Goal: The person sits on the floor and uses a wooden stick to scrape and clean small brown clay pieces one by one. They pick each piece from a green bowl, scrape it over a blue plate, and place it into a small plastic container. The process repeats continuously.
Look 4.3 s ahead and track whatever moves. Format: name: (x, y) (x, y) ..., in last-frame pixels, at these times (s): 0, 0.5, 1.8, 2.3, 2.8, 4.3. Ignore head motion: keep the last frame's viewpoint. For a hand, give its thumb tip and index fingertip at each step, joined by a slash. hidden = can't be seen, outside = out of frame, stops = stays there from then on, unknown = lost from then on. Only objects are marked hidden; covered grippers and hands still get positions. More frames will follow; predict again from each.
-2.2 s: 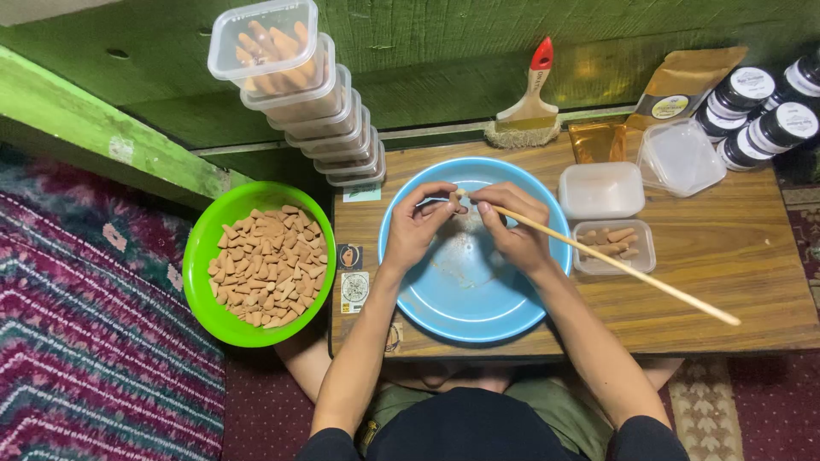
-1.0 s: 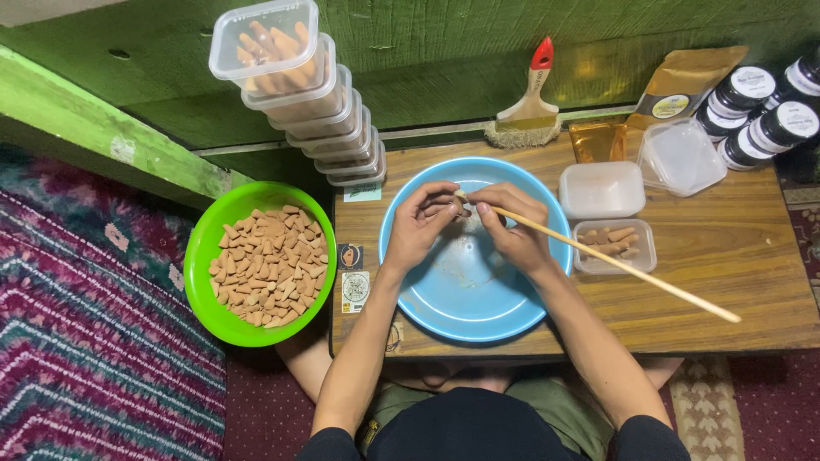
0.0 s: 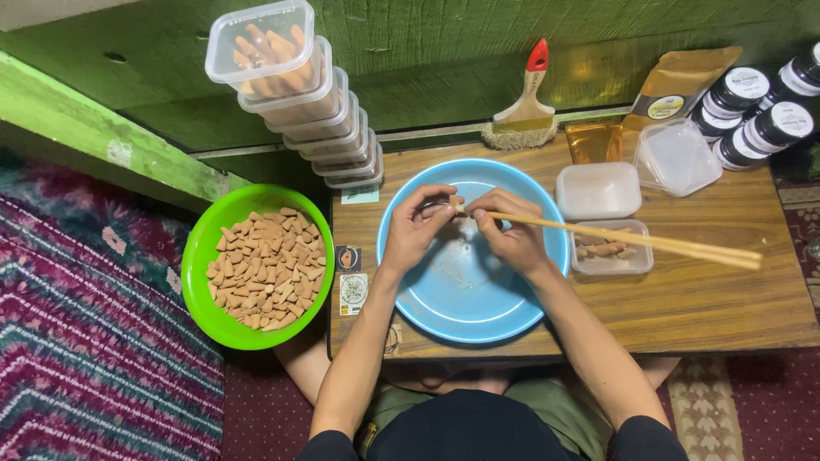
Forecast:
long thin wooden-handled brush: (607, 234) (606, 226) (597, 260) (610, 233) (607, 227) (597, 258)

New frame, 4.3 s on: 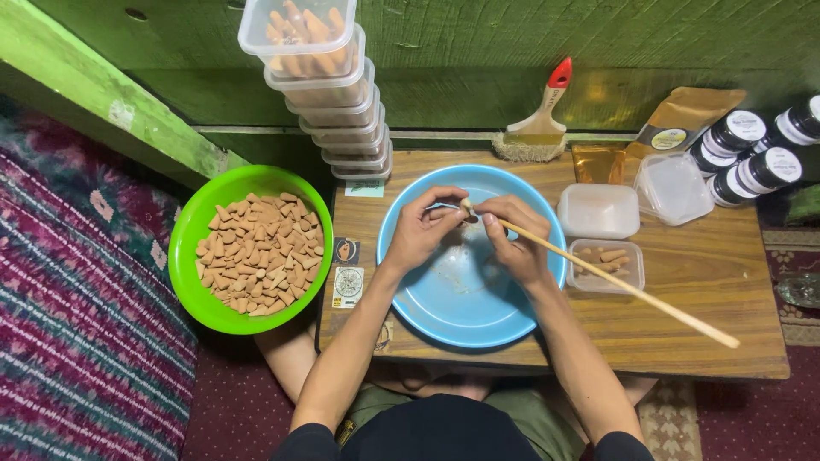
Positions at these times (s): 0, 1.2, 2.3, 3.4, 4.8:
long thin wooden-handled brush: (601, 273) (621, 257) (617, 264) (603, 278) (600, 282)
left hand: (465, 214)/(465, 190) (460, 210)/(452, 194) (462, 212)/(462, 192) (465, 216)/(461, 191) (452, 204)/(450, 191)

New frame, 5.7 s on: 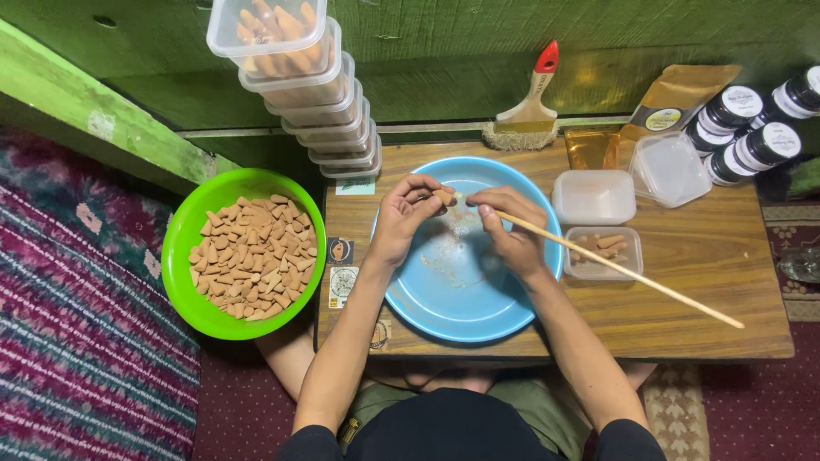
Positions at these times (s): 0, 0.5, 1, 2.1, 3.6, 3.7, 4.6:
long thin wooden-handled brush: (600, 260) (604, 231) (613, 238) (606, 242) (594, 262) (601, 248) (607, 232)
left hand: (439, 197)/(438, 184) (440, 197)/(437, 180) (450, 203)/(446, 184) (455, 205)/(452, 181) (450, 201)/(455, 184) stops

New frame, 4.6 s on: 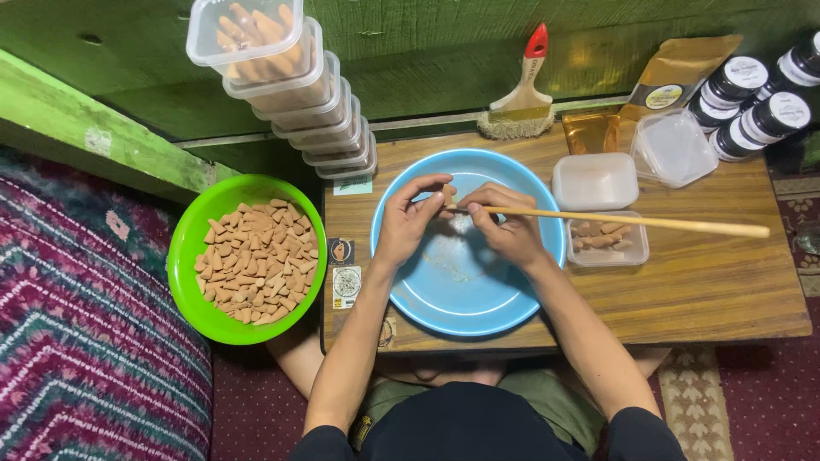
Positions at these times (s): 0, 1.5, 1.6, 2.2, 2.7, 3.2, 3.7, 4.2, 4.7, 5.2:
long thin wooden-handled brush: (606, 219) (594, 252) (586, 255) (596, 221) (598, 238) (595, 250) (588, 254) (599, 232) (592, 255) (599, 232)
right hand: (465, 199)/(458, 209) (471, 191)/(460, 192) (469, 191)/(456, 191) (462, 198)/(455, 207) (467, 195)/(456, 200) (471, 192)/(457, 196) (469, 193)/(456, 194) (464, 201)/(456, 206) (470, 193)/(458, 193) (466, 196)/(456, 203)

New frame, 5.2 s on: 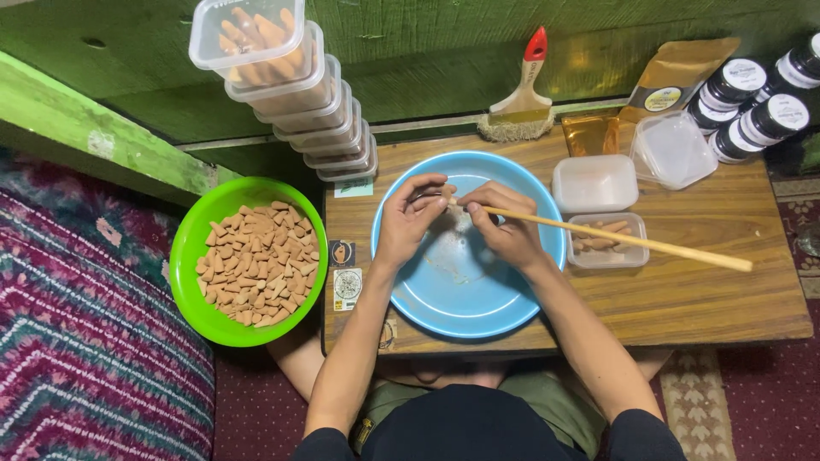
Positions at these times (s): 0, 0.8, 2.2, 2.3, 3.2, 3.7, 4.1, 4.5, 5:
long thin wooden-handled brush: (600, 233) (594, 255) (795, 266) (798, 268) (806, 269) (635, 273) (561, 227) (562, 231) (592, 235)
left hand: (446, 201)/(443, 175) (431, 192)/(432, 177) (580, 243)/(592, 231) (568, 247)/(606, 247) (568, 231)/(624, 227) (457, 235)/(450, 239) (236, 268)/(223, 254) (245, 267)/(234, 250) (310, 233)/(315, 209)
right hand: (467, 198)/(457, 205) (467, 203)/(454, 204) (727, 164)/(708, 150) (733, 165)/(715, 151) (730, 167)/(709, 149) (523, 215)/(513, 213) (505, 200)/(494, 199) stops

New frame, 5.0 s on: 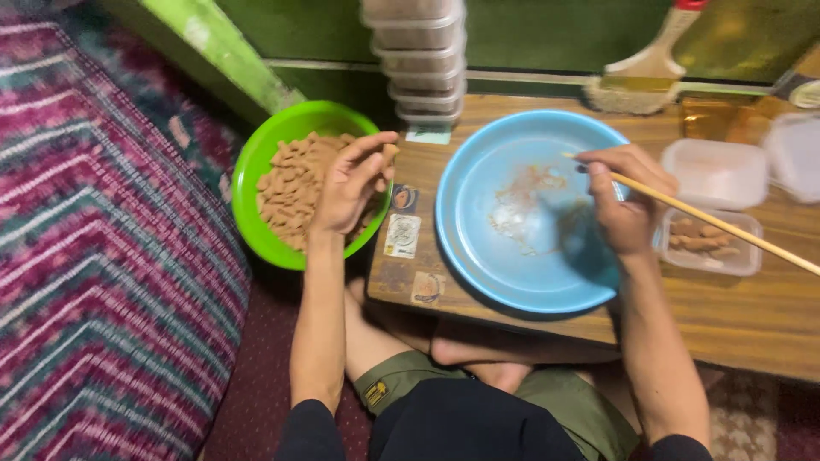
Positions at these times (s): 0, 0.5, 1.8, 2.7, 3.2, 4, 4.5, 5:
long thin wooden-handled brush: (694, 213) (769, 219) (740, 229) (746, 218) (756, 215) (742, 223) (727, 226) (755, 189)
small brown clay pieces: (388, 152) (552, 144) (538, 139) (548, 150) (547, 146) (545, 147) (546, 151) (542, 145)
left hand: (382, 158)/(391, 137) (551, 151)/(553, 122) (536, 144)/(539, 124) (546, 154)/(551, 139) (543, 154)/(546, 137) (540, 149)/(546, 135) (542, 151)/(549, 137) (536, 142)/(544, 130)
right hand: (598, 158)/(582, 159) (612, 149)/(601, 143) (596, 153)/(586, 147) (609, 153)/(589, 144) (590, 157)/(578, 159) (593, 153)/(579, 151) (591, 149)/(577, 144) (585, 151)/(571, 153)

